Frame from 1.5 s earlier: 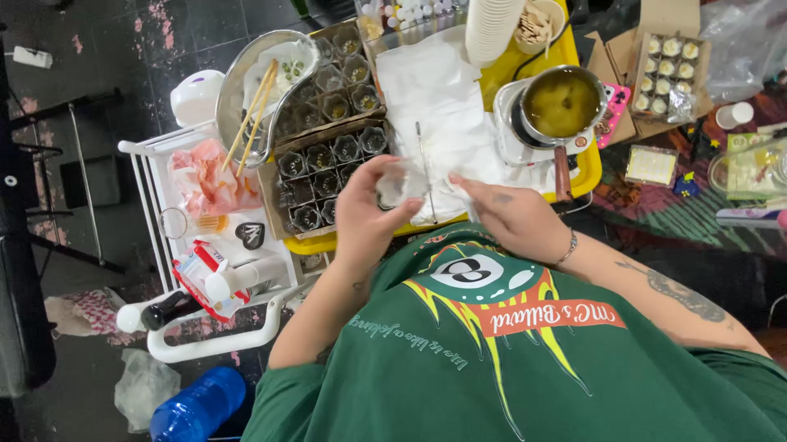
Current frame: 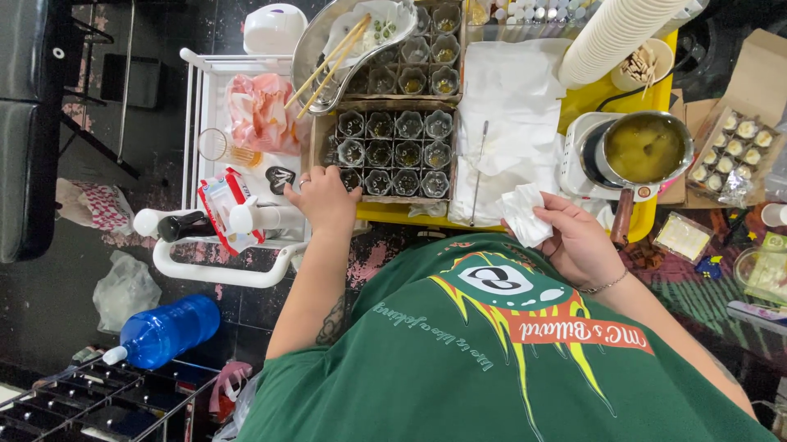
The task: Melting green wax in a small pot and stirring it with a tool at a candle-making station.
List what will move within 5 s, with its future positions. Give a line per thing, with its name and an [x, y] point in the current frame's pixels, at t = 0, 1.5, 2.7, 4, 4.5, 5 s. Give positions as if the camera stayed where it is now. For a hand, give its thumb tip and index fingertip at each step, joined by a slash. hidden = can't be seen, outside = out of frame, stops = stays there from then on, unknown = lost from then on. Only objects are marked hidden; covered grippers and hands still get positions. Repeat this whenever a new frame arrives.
small faceted glass cup: [349, 180] [493, 183] [501, 196] [352, 178] [355, 170] [355, 170]
small folded white tissue: [525, 215] [571, 187] [545, 204] [520, 211] [606, 213] [619, 200]
left hand: [359, 192]/[335, 178] [499, 179]/[509, 170] [509, 214]/[512, 168] [361, 189]/[338, 167] [445, 179]/[446, 154] [457, 185]/[461, 161]
right hand: [540, 210]/[524, 198] [554, 214]/[534, 189] [545, 194]/[523, 188] [538, 219]/[525, 210] [590, 226]/[610, 225] [638, 217]/[648, 216]

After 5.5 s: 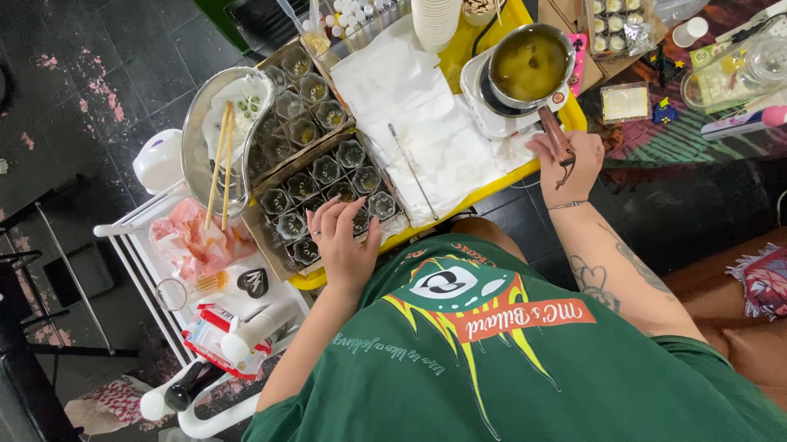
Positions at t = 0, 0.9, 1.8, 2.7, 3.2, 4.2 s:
red and white wipes pack: [225, 343] [225, 343] [202, 353] [247, 318] [254, 318] [259, 313]
left hand: [375, 221]/[361, 202] [360, 241]/[341, 229] [220, 380]/[203, 379] [241, 346]/[218, 345] [245, 346]/[223, 345] [248, 344]/[222, 344]
right hand: [529, 142]/[550, 142] [541, 143]/[551, 136] [281, 284]/[280, 282] [251, 315]/[251, 308] [251, 312]/[252, 304] [264, 310]/[261, 303]

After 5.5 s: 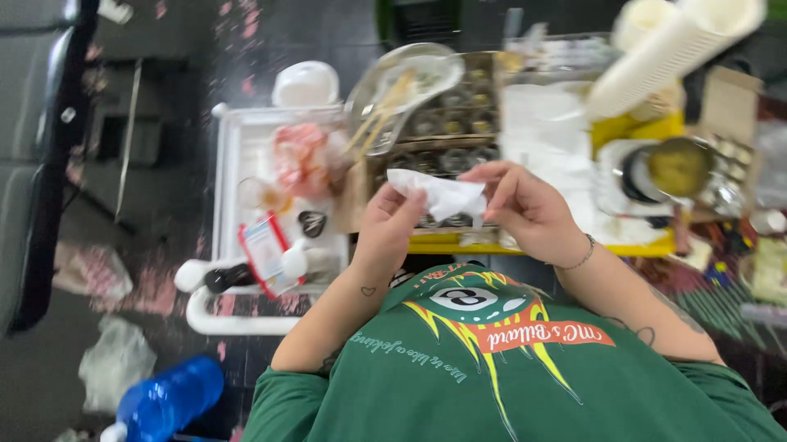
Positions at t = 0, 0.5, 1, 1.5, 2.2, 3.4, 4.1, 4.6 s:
large white wet wipe: [440, 195] [579, 193] [589, 182] [672, 131] [643, 119] [661, 118] [617, 190] [520, 152]
thin metal stirring rod: [600, 127] [600, 127] [600, 127] [600, 127] [600, 127] [600, 127] [600, 127] [612, 160]
left hand: [412, 193]/[421, 183] [570, 176]/[567, 171] [578, 159]/[586, 160] [654, 161]/[681, 138] [598, 105]/[621, 110] [580, 95]/[616, 114] [614, 189]/[637, 155] [505, 129]/[517, 128]
right hand: [489, 209]/[500, 206] [599, 178]/[586, 178] [659, 128]/[640, 129] [773, 98]/[747, 65] [605, 214]/[603, 144] [662, 143]/[679, 113] [632, 185]/[616, 173] [591, 187]/[591, 197]

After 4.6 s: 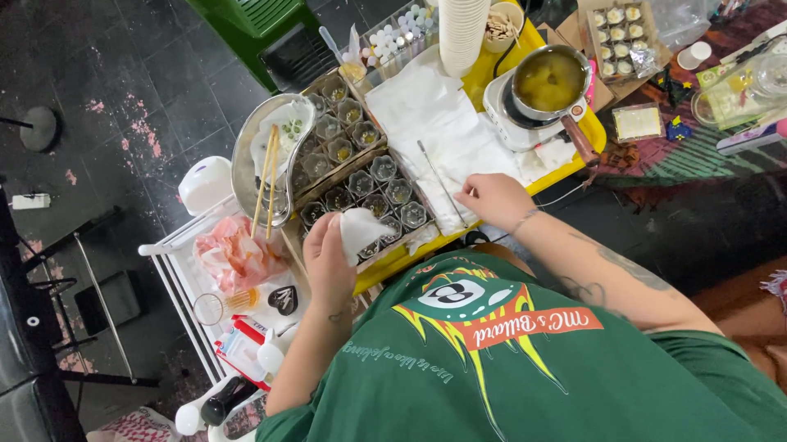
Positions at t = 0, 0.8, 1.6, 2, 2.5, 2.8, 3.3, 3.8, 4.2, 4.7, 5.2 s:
large white wet wipe: [360, 231] [361, 262] [483, 197] [537, 212] [526, 213] [526, 206] [522, 210] [519, 208] [517, 209] [519, 204] [520, 202]
thin metal stirring rod: [440, 182] [531, 145] outside outside [700, 15] [713, 48] [702, 38] [706, 77] [694, 51] [696, 67] [703, 35]
small steel pot with wooden handle: [548, 83] [548, 83] [548, 83] [558, 88] [562, 92] [564, 92] [574, 97] [575, 97] [571, 98] stops
left hand: [333, 222]/[342, 216] [340, 222]/[350, 245] [503, 194]/[491, 195] [569, 179]/[571, 185] [551, 194]/[555, 189] [545, 186]/[548, 184] [542, 192]/[543, 191] [537, 189]/[541, 167] stops
right hand: [455, 196]/[466, 199] [536, 164]/[536, 157] [633, 37]/[637, 28] [624, 22]/[624, 21] [610, 63]/[607, 58] [603, 101]/[597, 97] [613, 66]/[605, 60] [609, 113]/[603, 109] [595, 78]/[590, 72] [604, 105]/[598, 103] [606, 70]/[600, 67]

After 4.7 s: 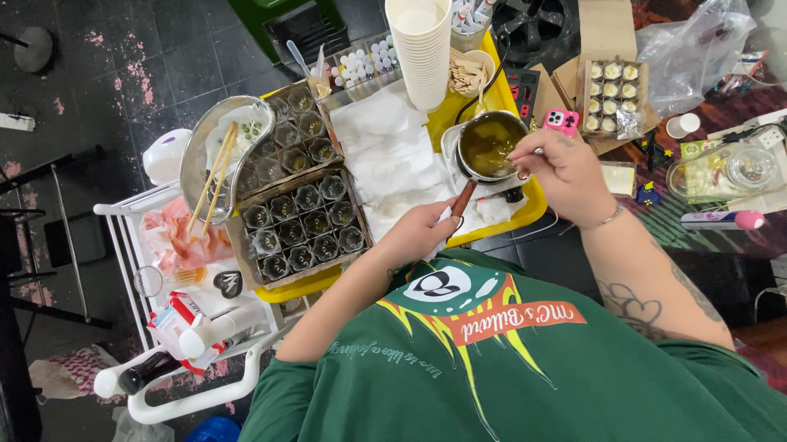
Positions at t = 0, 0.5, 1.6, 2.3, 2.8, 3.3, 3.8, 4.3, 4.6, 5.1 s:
large white wet wipe: [443, 233] [444, 232] [427, 208] [426, 209] [397, 225] [345, 268] [332, 277] [349, 279] stops
thin metal stirring rod: [512, 161] [510, 135] [541, 152] [538, 151] [533, 149] [540, 132] [540, 134] [552, 139] [551, 153] [539, 144]
small steel pot with wooden handle: [493, 146] [492, 149] [504, 150] [501, 150] [511, 144] [511, 144] [511, 144] [511, 144] [511, 144] [518, 143]
left hand: [458, 222]/[466, 202] [457, 224]/[465, 205] [436, 198]/[441, 185] [429, 193]/[433, 184] [390, 224]/[388, 208] [345, 268]/[336, 261] [346, 281]/[341, 270] [338, 265]/[331, 269] [426, 204]/[419, 188] [470, 196]/[462, 183]
right hand: [524, 161]/[518, 158] [527, 130]/[521, 126] [559, 149]/[548, 150] [558, 150]/[551, 147] [543, 143]/[534, 143] [558, 116]/[550, 118] [557, 119]/[550, 120] [576, 125]/[566, 129] [562, 149]/[554, 146] [548, 143]/[539, 141]

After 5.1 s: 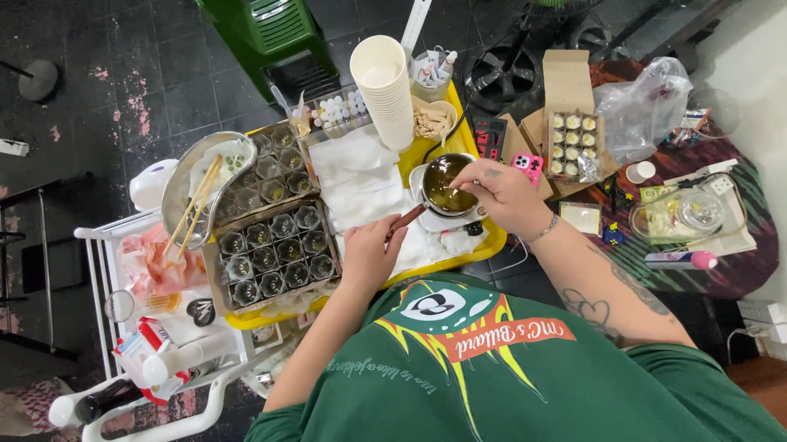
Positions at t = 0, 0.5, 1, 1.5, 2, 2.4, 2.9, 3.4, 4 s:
thin metal stirring rod: [459, 188] [456, 198] [468, 192] [460, 193] [452, 206] [468, 189] [452, 200] [460, 209] [462, 192]
small steel pot with wooden handle: [450, 184] [443, 183] [437, 189] stops
left hand: [404, 232]/[398, 219] [395, 229]/[393, 217] [390, 234]/[386, 222] [390, 234]/[387, 223] [391, 234]/[388, 222] [390, 234]/[387, 223] [390, 236]/[387, 225] [392, 238]/[390, 226] [391, 243]/[392, 225]
right hand: [465, 188]/[458, 185] [466, 202]/[456, 202] [484, 190]/[471, 191] [477, 192]/[467, 190] [466, 206]/[459, 207] [481, 186]/[477, 184] [464, 193]/[459, 194] [469, 203]/[464, 203] [474, 187]/[469, 186]

